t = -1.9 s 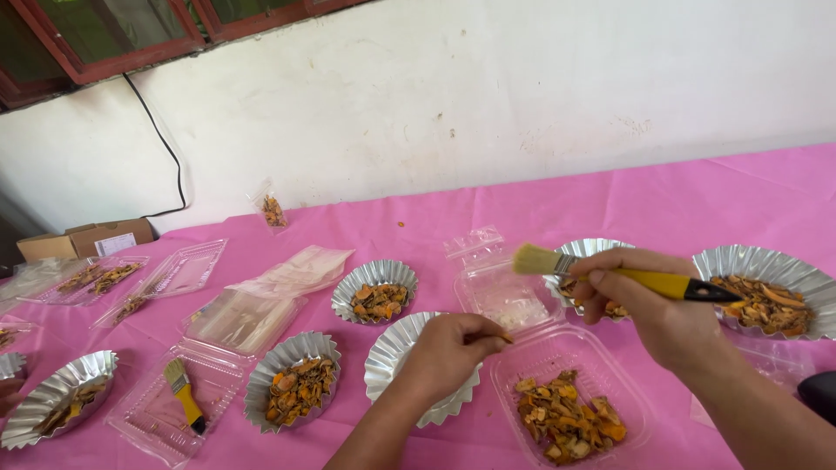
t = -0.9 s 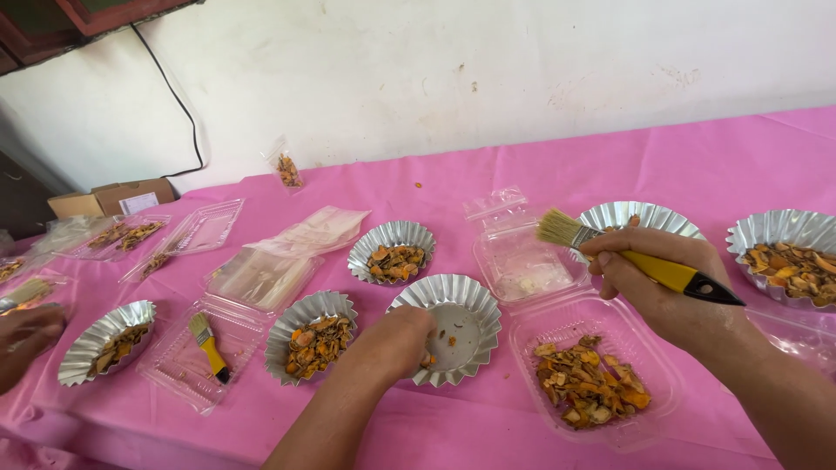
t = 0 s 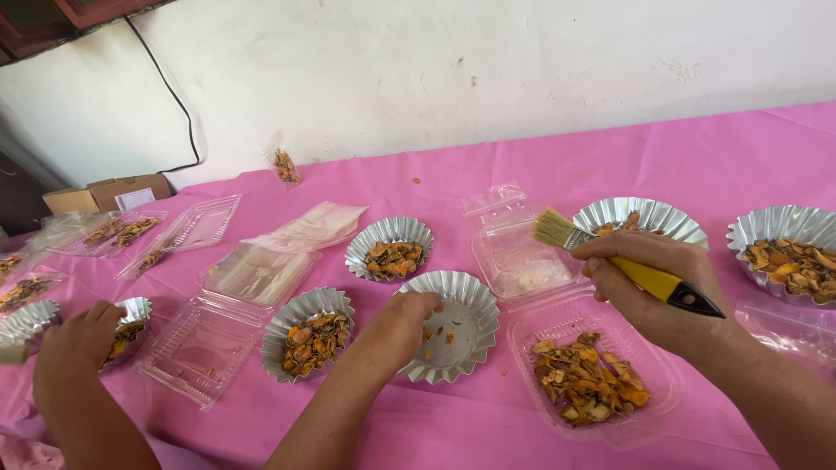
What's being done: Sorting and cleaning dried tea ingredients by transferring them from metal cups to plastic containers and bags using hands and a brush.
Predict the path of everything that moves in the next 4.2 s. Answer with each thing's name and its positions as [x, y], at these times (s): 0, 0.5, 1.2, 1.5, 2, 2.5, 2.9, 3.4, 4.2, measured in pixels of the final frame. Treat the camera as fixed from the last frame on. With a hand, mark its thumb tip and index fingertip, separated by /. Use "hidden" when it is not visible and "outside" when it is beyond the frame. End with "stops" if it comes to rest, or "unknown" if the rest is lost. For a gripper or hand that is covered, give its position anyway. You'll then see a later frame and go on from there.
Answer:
yellow-handled paintbrush: [627, 265] [626, 267] [623, 269] [623, 270] [617, 271] [612, 277] [604, 278] [622, 282] [601, 288]
dried orange slice: hidden hidden hidden hidden [441, 321] [513, 275] [499, 275] [491, 265] [497, 269]
left hand: [409, 330]/[439, 312] [409, 343]/[419, 345] [412, 346]/[423, 347] [421, 339]/[430, 343] [428, 327]/[438, 332] [507, 273]/[515, 266] [498, 274]/[498, 269] [490, 270]/[488, 264] [495, 277]/[500, 272]
right hand: [587, 265]/[570, 257] [587, 265]/[570, 258] [584, 265]/[569, 260] [586, 265]/[569, 260] [580, 268]/[562, 261] [582, 280]/[553, 276] [574, 279]/[551, 278] [588, 278]/[566, 271] [569, 298]/[542, 296]

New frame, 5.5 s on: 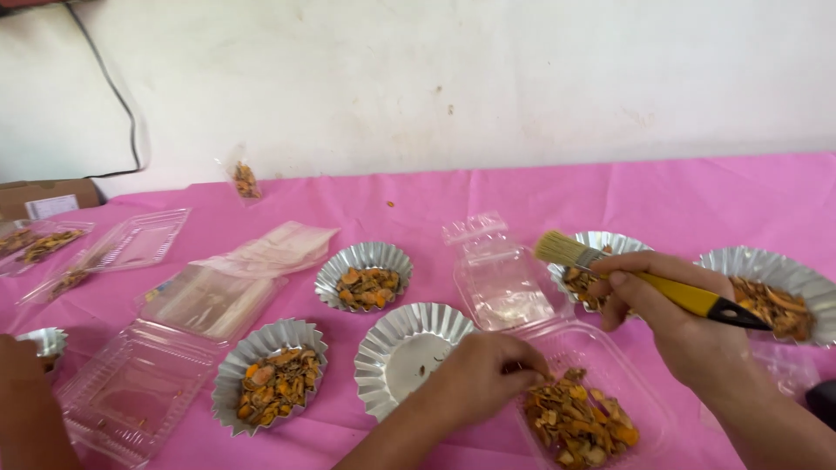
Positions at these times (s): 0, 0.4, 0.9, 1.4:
yellow-handled paintbrush: [649, 282] [648, 292] [642, 296] [641, 299]
left hand: [539, 378]/[548, 372] [444, 349]/[487, 328] [403, 387]/[415, 368] [417, 378]/[422, 373]
right hand: [614, 278]/[594, 273] [611, 287]/[589, 280] [606, 286]/[583, 283] [605, 287]/[583, 286]

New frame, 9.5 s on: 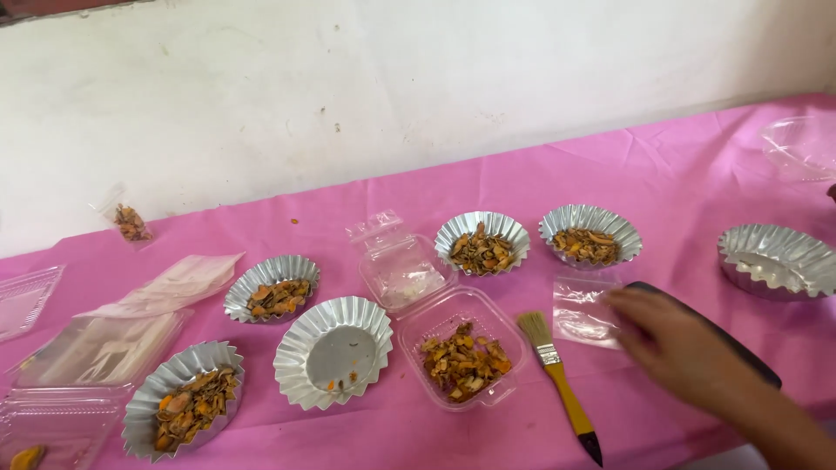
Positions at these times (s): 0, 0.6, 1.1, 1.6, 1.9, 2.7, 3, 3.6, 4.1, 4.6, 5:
small clear zip bag: [587, 313] [580, 257] [462, 257] [451, 262] [422, 243] [441, 272] [441, 272] [439, 276] [439, 268] stops
right hand: [615, 332]/[606, 300] [620, 247]/[614, 245] [477, 241]/[463, 247] [498, 239]/[493, 245] [446, 272]/[445, 244] [456, 264]/[448, 260] [453, 261]/[441, 260] [446, 278]/[447, 284] [459, 249]/[452, 275] [461, 270]/[442, 272] [454, 279]/[460, 283]

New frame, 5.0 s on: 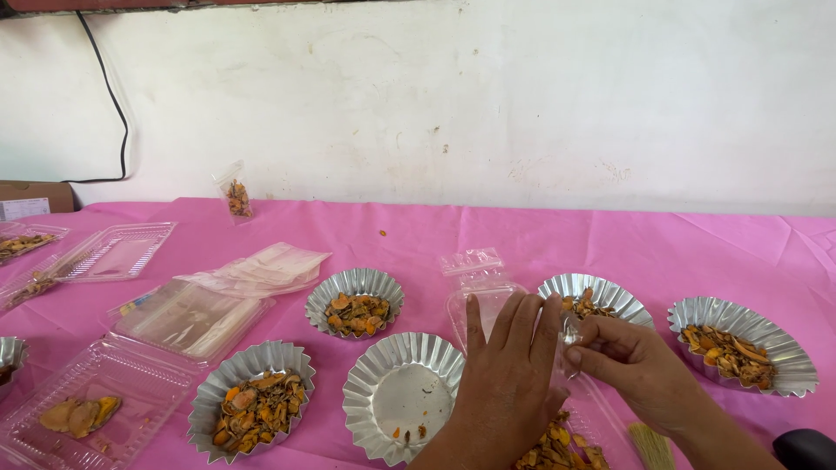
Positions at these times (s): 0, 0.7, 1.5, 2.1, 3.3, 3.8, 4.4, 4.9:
small clear zip bag: [568, 345] [608, 384] [582, 362] [580, 356] [593, 296] [582, 319] [576, 329] [579, 337]
left hand: [562, 389]/[554, 300] [629, 449]/[595, 314] [588, 403]/[574, 307] [603, 417]/[577, 301] [585, 371]/[579, 341] [533, 348]/[528, 367] [548, 361]/[539, 378] [572, 376]/[561, 388]
right hand: [569, 357]/[576, 364] [622, 378]/[593, 379] [579, 365]/[554, 316] [580, 365]/[587, 374] [585, 361]/[576, 356] [584, 358]/[593, 383] [590, 369]/[589, 319] [584, 372]/[587, 309]

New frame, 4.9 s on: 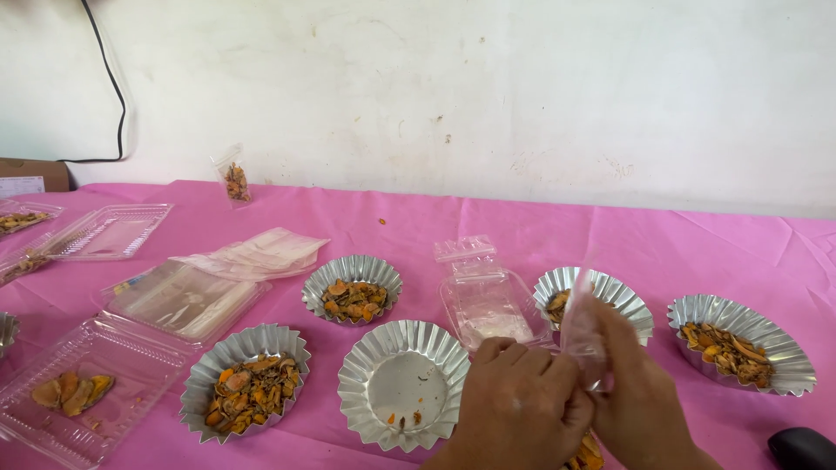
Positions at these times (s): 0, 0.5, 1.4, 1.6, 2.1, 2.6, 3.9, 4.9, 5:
small clear zip bag: [583, 333] [609, 354] [595, 388] [592, 386] [586, 368] [574, 377] [517, 364] [533, 335] [529, 337]
handful of dried orange slices: hidden hidden hidden hidden hidden hidden [557, 368] [566, 325] [561, 325]
left hand: [575, 373]/[563, 385] [615, 428]/[602, 311] [577, 430]/[591, 318] [570, 408]/[586, 316] [558, 385]/[575, 309] [553, 384]/[569, 306] [488, 374]/[509, 289] [526, 384]/[521, 282] [526, 383]/[518, 283]
right hand: [585, 369]/[591, 306] [605, 355]/[578, 303] [563, 377]/[556, 392] [564, 364]/[538, 376] [567, 367]/[547, 366] [557, 380]/[535, 349] [555, 385]/[530, 355] [573, 340]/[549, 324] [569, 335]/[545, 319]

